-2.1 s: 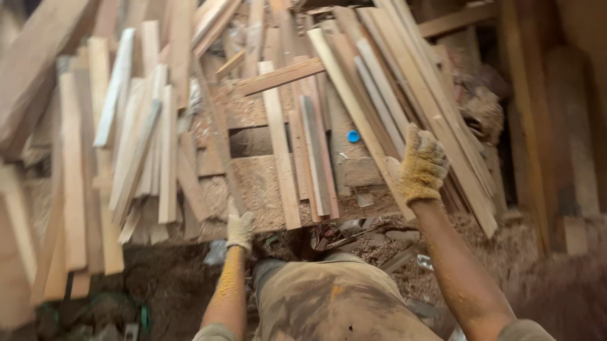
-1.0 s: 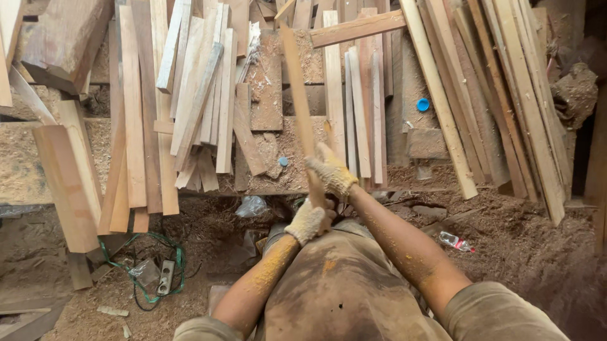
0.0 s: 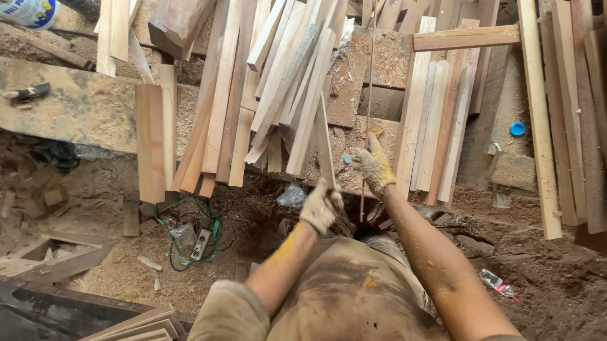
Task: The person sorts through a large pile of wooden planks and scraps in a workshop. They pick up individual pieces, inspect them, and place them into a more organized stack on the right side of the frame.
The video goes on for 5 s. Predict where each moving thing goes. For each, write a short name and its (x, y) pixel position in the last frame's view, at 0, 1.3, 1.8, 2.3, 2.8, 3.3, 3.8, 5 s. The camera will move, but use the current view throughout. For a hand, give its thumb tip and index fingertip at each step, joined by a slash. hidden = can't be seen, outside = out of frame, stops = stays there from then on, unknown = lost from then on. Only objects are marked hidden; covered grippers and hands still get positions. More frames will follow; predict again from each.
long pale wood strip: (324, 137) (403, 192) outside outside stops
short pale stick: hidden (323, 141) (320, 143) (318, 166) (396, 148) (414, 124) hidden hidden
bundle of pale wood strips: (294, 85) (294, 85) (294, 85) (294, 85) (294, 85) (279, 61) (288, 59) (310, 116)
left hand: (322, 179)/(330, 181) (319, 177)/(292, 157) (310, 178)/(302, 158) (329, 185)/(316, 166) (353, 169)/(337, 152) (291, 119)/(247, 95) (274, 108)/(272, 115) (316, 160)/(306, 154)
right hand: (356, 150)/(366, 128) (415, 241)/(415, 214) outside outside (391, 187)/(391, 185) (391, 148)/(410, 140) (278, 105)/(302, 95) (315, 180)/(324, 163)

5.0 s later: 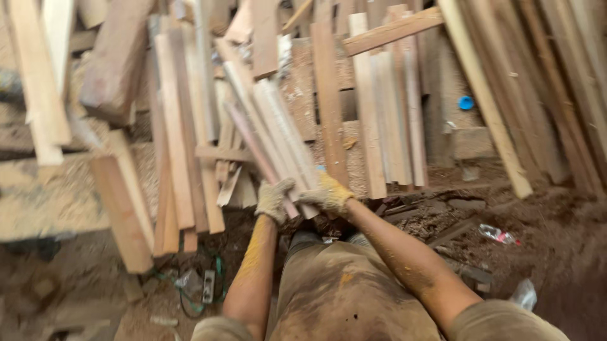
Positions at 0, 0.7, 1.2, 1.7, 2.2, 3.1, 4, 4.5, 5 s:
flat orange-brown slat: (328, 104) (328, 104) (328, 104) (333, 109) (353, 118) hidden hidden hidden hidden
bundle of pale wood strips: (275, 137) (387, 127) (416, 98) (414, 111) stops
pinkish-tan slat: (237, 76) (237, 76) (237, 76) (258, 114) (303, 113) (352, 140) (605, 80) hidden hidden
left hand: (293, 179)/(282, 175) (399, 176)/(393, 172) (415, 150)/(391, 142) (312, 175)/(282, 167) (328, 199)/(326, 187) (345, 181)/(344, 176) (362, 171)/(358, 170) (232, 197)/(227, 199) (241, 164)/(234, 161)
right hand: (298, 199)/(302, 178) (394, 186)/(406, 169) (419, 152)/(429, 163) (325, 177)/(346, 156) (352, 179)/(354, 175) (367, 217)/(365, 213) (591, 137)/outside unknown

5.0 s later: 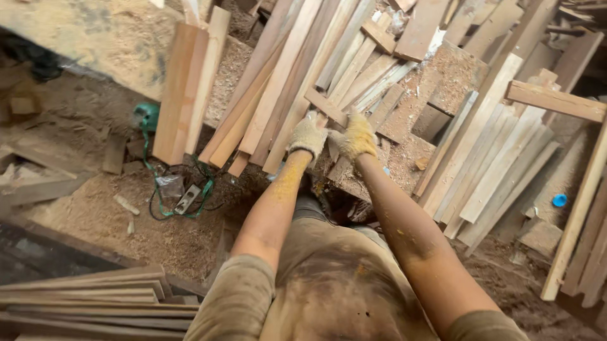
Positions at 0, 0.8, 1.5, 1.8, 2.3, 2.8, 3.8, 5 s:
wooden stick with two crosspieces: (351, 74) (258, 75) (276, 81) stops
bunch of ragged white wood scraps: (384, 85) (374, 94) (403, 120) (436, 154) (380, 125) (410, 146) (490, 209) (376, 85)
tapered tan slat: hidden (362, 81) (395, 144) (420, 184) (374, 167) (392, 171) (470, 159) (458, 167)
left hand: (327, 127)/(317, 118) (258, 153)/(257, 155) (266, 144)/(264, 142) (278, 154)/(254, 138) (391, 171)/(367, 165) (394, 185)/(395, 183) (455, 193)/(440, 172) (337, 151)/(332, 145)
right hand: (330, 128)/(348, 116) (336, 88)/(337, 102) (374, 159)/(383, 162) (406, 202)/(412, 199) (374, 193)/(388, 180) (401, 209)/(409, 186) (457, 259)/(473, 243) (355, 112)/(362, 114)

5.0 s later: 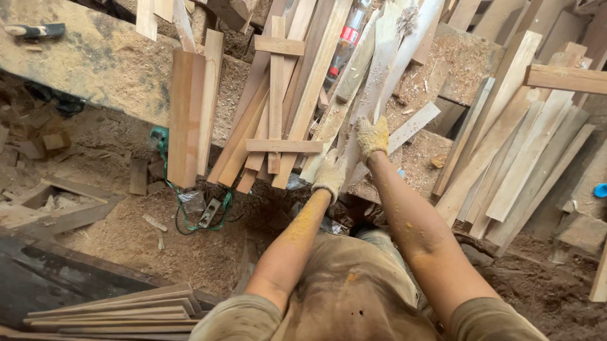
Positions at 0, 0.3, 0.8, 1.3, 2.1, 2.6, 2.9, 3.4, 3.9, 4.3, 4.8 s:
bunch of ragged white wood scraps: (379, 85) (387, 87) (384, 98) (462, 174) outside outside outside hidden hidden hidden hidden
short flat white slat: (403, 134) (403, 134) (403, 134) (403, 134) (403, 134) (403, 134) (403, 134) (403, 134) (387, 147) (402, 144) (503, 151)
left hand: (346, 156)/(341, 150) (352, 146)/(347, 135) (361, 170)/(365, 158) (377, 190)/(378, 188) (400, 230)/(396, 226) (399, 251)/(398, 245) (388, 252)/(394, 251) (331, 195)/(319, 176) (355, 191)/(342, 160) (374, 198)/(372, 168) (335, 175)/(322, 166)
right hand: (360, 115)/(369, 115) (358, 127)/(370, 123) (363, 137)/(374, 135) (422, 220)/(423, 216) outside outside outside (427, 236)/(426, 227) (377, 179)/(406, 161) (393, 172)/(412, 166) (485, 178)/(506, 162)

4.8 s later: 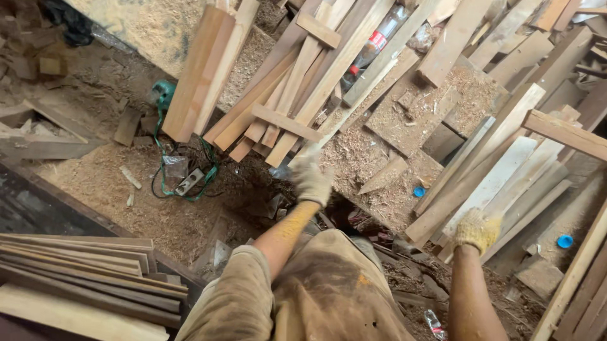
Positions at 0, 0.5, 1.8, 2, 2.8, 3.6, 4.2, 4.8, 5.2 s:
bunch of cream wood strips: (356, 95) (365, 98) (475, 218) (509, 247) (496, 208) stops
wide dusty board with knot: (413, 112) (413, 112) (413, 112) (413, 112) (415, 114) (388, 107) (388, 76) (392, 90) (391, 95)
short dusty brown slat: (384, 87) (384, 87) (384, 87) (384, 87) (384, 87) (362, 105) (347, 118) (358, 129) (343, 129)
small pointed wood offcut: (383, 175) (383, 175) (383, 175) (387, 175) (315, 180) (283, 161) (275, 166) (281, 161) (293, 174)
left hand: (331, 170)/(322, 159) (334, 178)/(320, 157) (398, 263)/(404, 253) (395, 203)/(379, 175) (330, 202)/(319, 182) (299, 180)/(291, 163) (287, 190)/(280, 171) (288, 187)/(283, 167) (300, 199)/(293, 177)
right hand: (469, 207)/(492, 197) (350, 92)/(367, 94) (430, 237)/(441, 236) (465, 261)/(471, 264) (416, 129)/(431, 133) (392, 133)/(390, 129) (383, 92)/(381, 88) (390, 101)/(380, 99) (364, 104)/(361, 109)

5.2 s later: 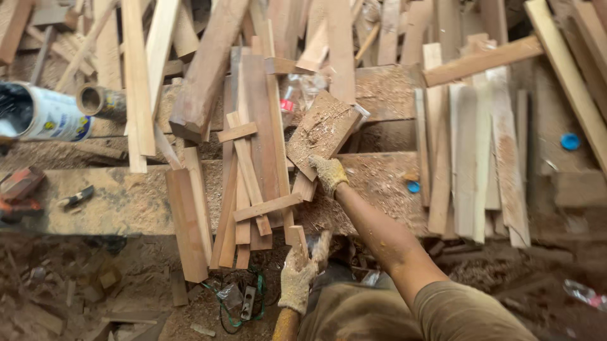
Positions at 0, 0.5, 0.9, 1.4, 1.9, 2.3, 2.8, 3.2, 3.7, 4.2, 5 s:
wide dusty board with knot: (323, 133) (435, 240) outside outside hidden hidden hidden hidden hidden hidden hidden
short dusty brown slat: (305, 184) (448, 235) outside hidden hidden hidden hidden hidden hidden hidden hidden
small pointed wood offcut: (298, 243) (316, 221) (358, 200) (399, 233) (504, 267) (491, 261) (368, 216) (446, 212) (400, 182) hidden hidden
rough dusty wood chunk: hidden hidden hidden hidden hidden hidden (458, 229) (422, 242) (413, 216) (387, 193) hidden
long tan plank: (340, 49) (340, 49) (340, 49) (340, 49) (340, 49) (340, 49) (340, 49) (340, 49) (340, 49) (340, 49) (354, 49)
left hand: (314, 263)/(299, 246) (318, 245)/(314, 232) (345, 227)/(342, 218) (394, 255)/(394, 249) (491, 292)/(490, 272) (483, 287)/(483, 271) (368, 216)/(375, 228) (450, 222)/(442, 196) (381, 204)/(377, 200) (332, 229)/(325, 224) (357, 195)/(357, 191)
right hand: (307, 154)/(311, 158) (423, 282)/(445, 273) outside outside outside/(529, 319) (493, 281)/(475, 257) (483, 220)/(464, 215) (441, 212)/(430, 213) (400, 180)/(404, 184) (354, 136)/(366, 133) (368, 184)/(367, 177)

